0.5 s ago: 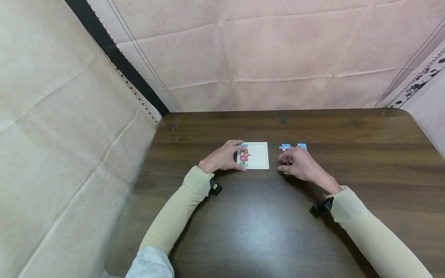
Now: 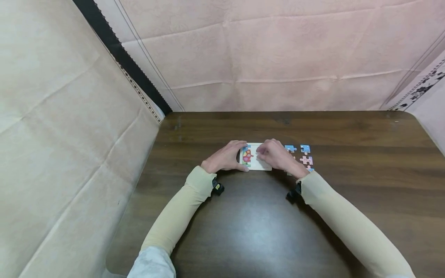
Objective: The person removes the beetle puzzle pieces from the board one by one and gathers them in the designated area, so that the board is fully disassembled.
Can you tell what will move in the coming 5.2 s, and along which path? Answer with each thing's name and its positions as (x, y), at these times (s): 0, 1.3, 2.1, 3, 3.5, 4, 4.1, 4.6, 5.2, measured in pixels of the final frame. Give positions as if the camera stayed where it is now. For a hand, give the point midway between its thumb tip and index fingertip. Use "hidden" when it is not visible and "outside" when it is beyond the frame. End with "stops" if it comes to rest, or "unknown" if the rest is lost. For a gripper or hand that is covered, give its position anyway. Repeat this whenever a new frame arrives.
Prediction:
blue corner puzzle piece: (247, 148) (247, 148) (256, 147) (275, 148) stops
right hand: (255, 154) (247, 150) (256, 148) (275, 149) (274, 149) (247, 156) (245, 157) (245, 157) (251, 154)

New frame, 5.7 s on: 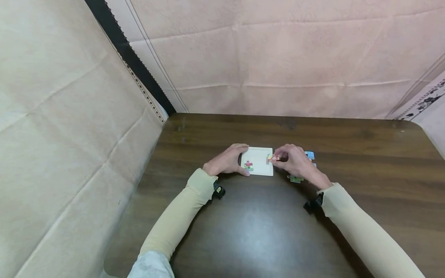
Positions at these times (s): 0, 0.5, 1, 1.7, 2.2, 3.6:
green and pink corner puzzle piece: (248, 167) (248, 167) (248, 167) (248, 167) (248, 167) (263, 167)
right hand: (273, 161) (280, 166) (281, 168) (267, 164) (250, 166) (263, 168)

